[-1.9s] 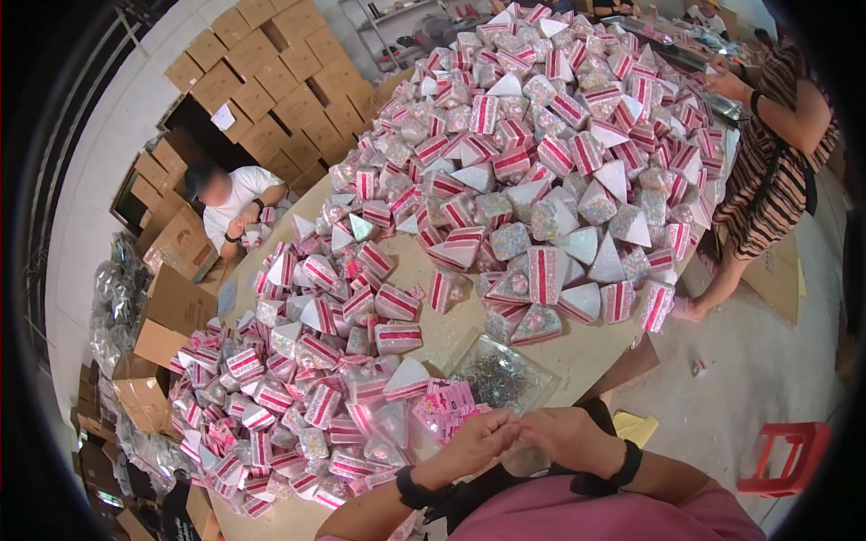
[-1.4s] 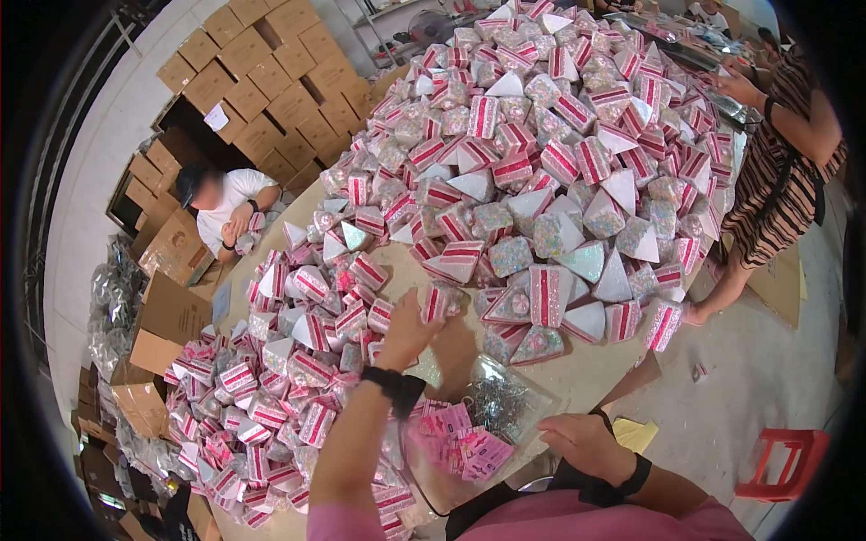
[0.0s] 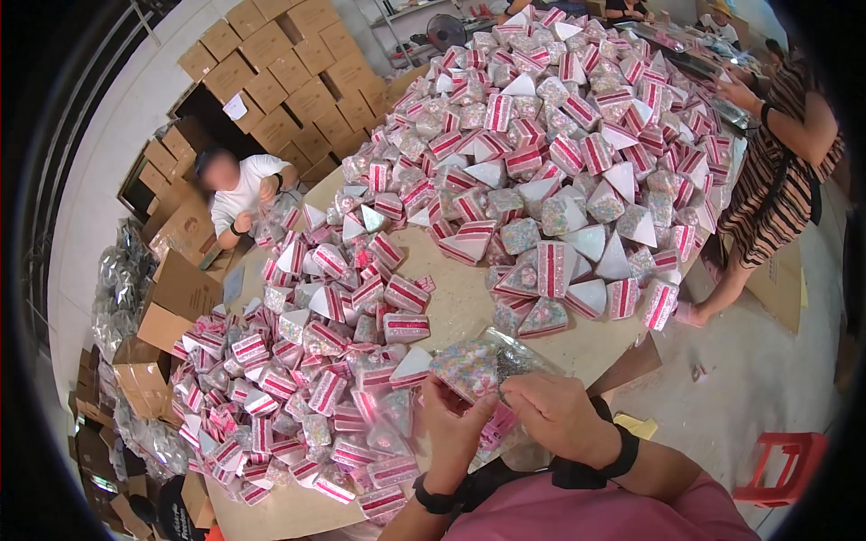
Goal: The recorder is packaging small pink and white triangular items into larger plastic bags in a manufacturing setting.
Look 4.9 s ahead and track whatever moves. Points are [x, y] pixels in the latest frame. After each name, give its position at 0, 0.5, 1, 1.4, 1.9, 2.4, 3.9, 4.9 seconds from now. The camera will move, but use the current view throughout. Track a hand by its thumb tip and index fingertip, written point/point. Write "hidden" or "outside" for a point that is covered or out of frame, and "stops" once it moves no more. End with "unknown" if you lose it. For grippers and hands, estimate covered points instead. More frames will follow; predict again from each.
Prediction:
pink and white cake-slice ornament: [465, 371] [468, 368] [470, 367] [471, 372] [469, 374] [445, 388] hidden hidden
left hand: [495, 394]/[453, 367] [499, 395]/[456, 369] [502, 398]/[447, 371] [502, 399]/[447, 372] [500, 396]/[445, 371] [468, 399]/[430, 380] [443, 388]/[442, 385] [488, 366]/[483, 365]
right hand: [511, 400]/[506, 388] [518, 399]/[513, 383] [521, 391]/[517, 384] [520, 390]/[518, 386] [512, 384]/[515, 368] [486, 379]/[484, 368] [532, 386]/[527, 385] [533, 383]/[531, 384]

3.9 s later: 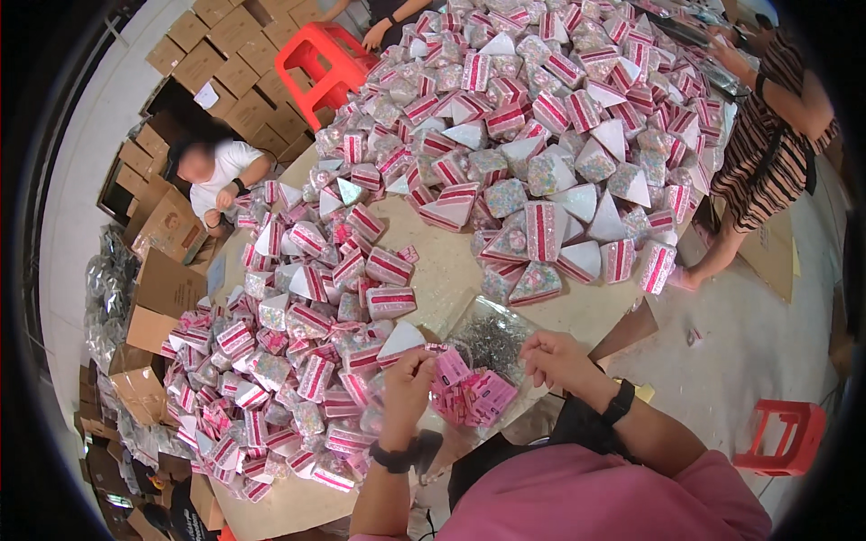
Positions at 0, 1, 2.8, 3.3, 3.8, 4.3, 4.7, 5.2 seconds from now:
pink paper hang tag: hidden hidden hidden hidden [463, 367] [468, 383] [474, 385] [488, 401]
left hand: [435, 365]/[433, 361] [481, 338]/[476, 337] [477, 360]/[479, 364] [460, 366]/[459, 368] [469, 374]/[449, 362] [453, 372]/[451, 364] [474, 382]/[466, 371] [474, 380]/[470, 382]
right hand: [529, 358]/[523, 357] [530, 354]/[527, 356] [497, 358]/[496, 356] [511, 348]/[509, 345] [520, 344]/[519, 345] [510, 348]/[511, 348] [498, 360]/[497, 359] [487, 370]/[486, 375]

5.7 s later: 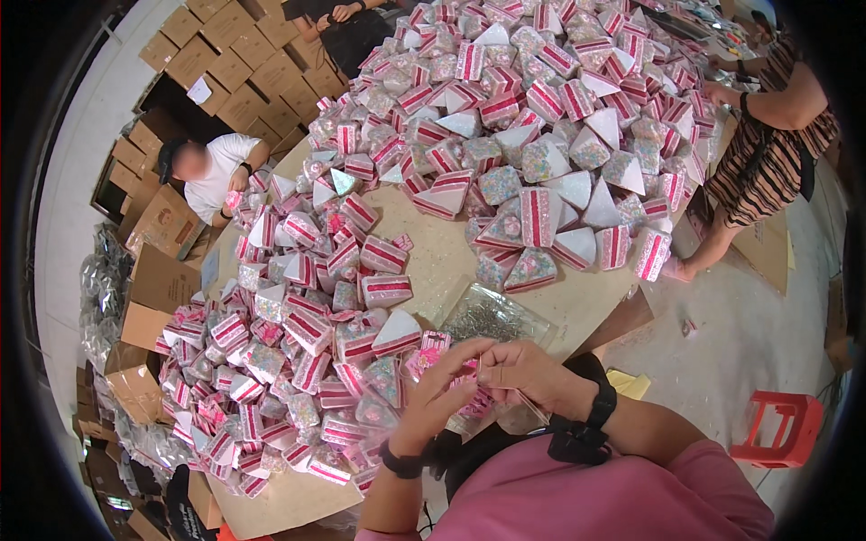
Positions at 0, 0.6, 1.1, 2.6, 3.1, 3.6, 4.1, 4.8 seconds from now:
pink and white cake-slice ornament: [503, 230] [503, 230] [503, 230] [491, 306] [471, 325] [466, 329] [467, 337] [465, 339]
pink paper hang tag: [483, 390] [496, 406] hidden [499, 382] [486, 391] [493, 387] hidden hidden
left hand: [475, 381]/[480, 351] [481, 372]/[477, 381] [486, 359]/[486, 373] [473, 334]/[477, 315] [471, 350]/[450, 328] [484, 358]/[438, 331] [487, 368]/[437, 342] [490, 366]/[433, 333]
right hand: [480, 370]/[485, 379] [482, 374]/[480, 368] [500, 380]/[498, 368] [539, 338]/[531, 319] [517, 355]/[513, 341] [522, 351]/[518, 340] stops

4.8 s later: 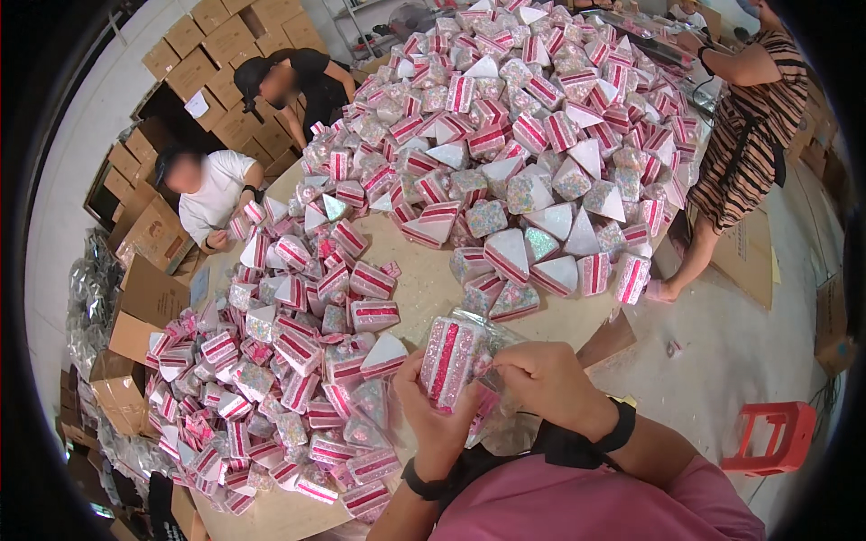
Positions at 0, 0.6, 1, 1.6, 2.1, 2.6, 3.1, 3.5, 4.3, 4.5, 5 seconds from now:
pink and white cake-slice ornament: [451, 361] [447, 360] [448, 360] [455, 362] [453, 368] [454, 368] [456, 367] [462, 366] [255, 341] hidden hidden
left hand: [475, 387]/[421, 356] [475, 386]/[411, 352] [465, 384]/[423, 346] [457, 375]/[433, 347] [466, 377]/[428, 345] [466, 379]/[430, 346] [466, 378]/[430, 348] [487, 377]/[446, 348] [252, 347]/[232, 343] [355, 379]/[335, 360] [426, 374]/[426, 356]
right hand: [505, 368]/[499, 362] [497, 373]/[494, 370] [491, 381]/[492, 380] [490, 380]/[495, 378] [495, 380]/[502, 382] [497, 378]/[498, 379] [496, 381]/[500, 379] [496, 389]/[503, 379] [507, 376]/[500, 372] [514, 375]/[511, 375] [521, 383]/[519, 385]

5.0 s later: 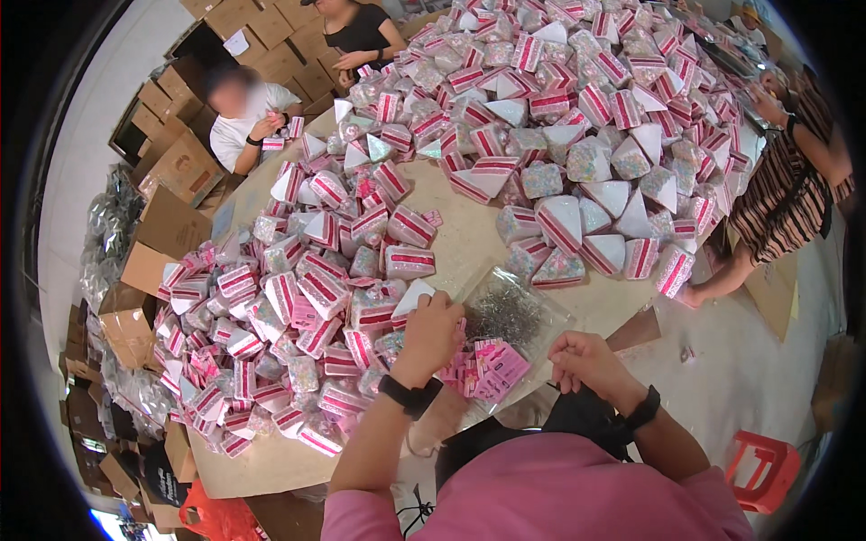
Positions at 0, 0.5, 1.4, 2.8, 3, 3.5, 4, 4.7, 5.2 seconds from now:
pink paper hang tag: hidden [445, 330] [444, 337] [429, 326] [435, 326] [454, 326] [492, 334] [492, 385] [482, 378]
left hand: [456, 333]/[459, 313] [454, 327]/[443, 323] [453, 330]/[452, 332] [408, 307]/[413, 306] [417, 303]/[423, 301] [430, 303]/[439, 307] [453, 334]/[446, 320] [473, 351]/[467, 353] [491, 386]/[497, 342]
right hand: [555, 357]/[552, 359] [516, 327]/[517, 323] [511, 305]/[516, 304] [503, 320]/[507, 320] [502, 308]/[505, 308] [493, 313]/[490, 315] [504, 305]/[507, 310] [485, 343]/[481, 353] [492, 364]/[483, 370]

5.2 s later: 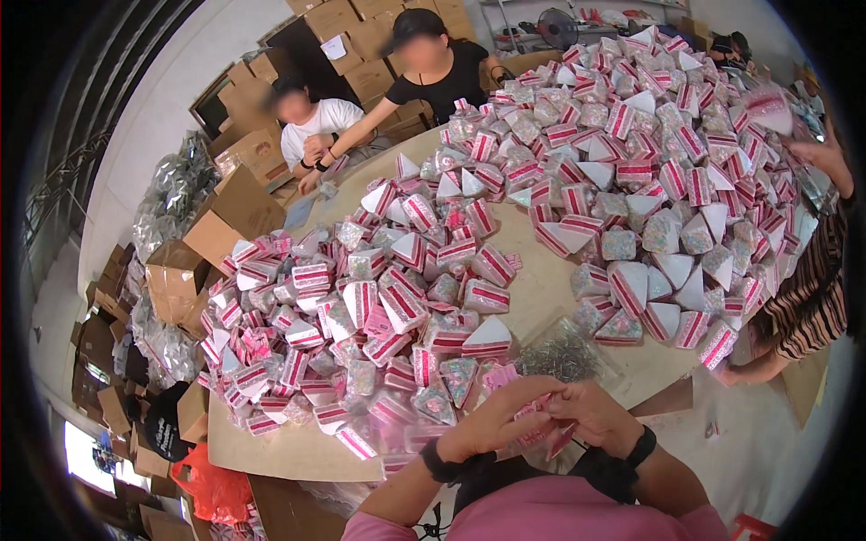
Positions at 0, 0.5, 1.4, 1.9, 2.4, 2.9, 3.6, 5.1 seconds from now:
pink and white cake-slice ornament: [489, 337] [489, 337] [489, 337] [489, 337] [491, 333] [440, 292] hidden hidden
pink and white cake-slice ornament: hidden hidden [587, 315] [587, 315] [587, 315] [587, 315] [589, 300] [488, 383]
left hand: [546, 420]/[557, 383] [539, 401]/[536, 402] [543, 458]/[560, 435] [533, 415]/[541, 390] [481, 346]/[480, 320] [430, 293]/[429, 287] [621, 310]/[602, 260] [485, 365]/[525, 361]
right hand: [549, 402]/[538, 406] [545, 411]/[545, 408] [636, 392]/[630, 393] [641, 400]/[636, 402] [640, 404]/[635, 408] [635, 406]/[631, 410] [635, 410]/[631, 412] [580, 426]/[576, 419]

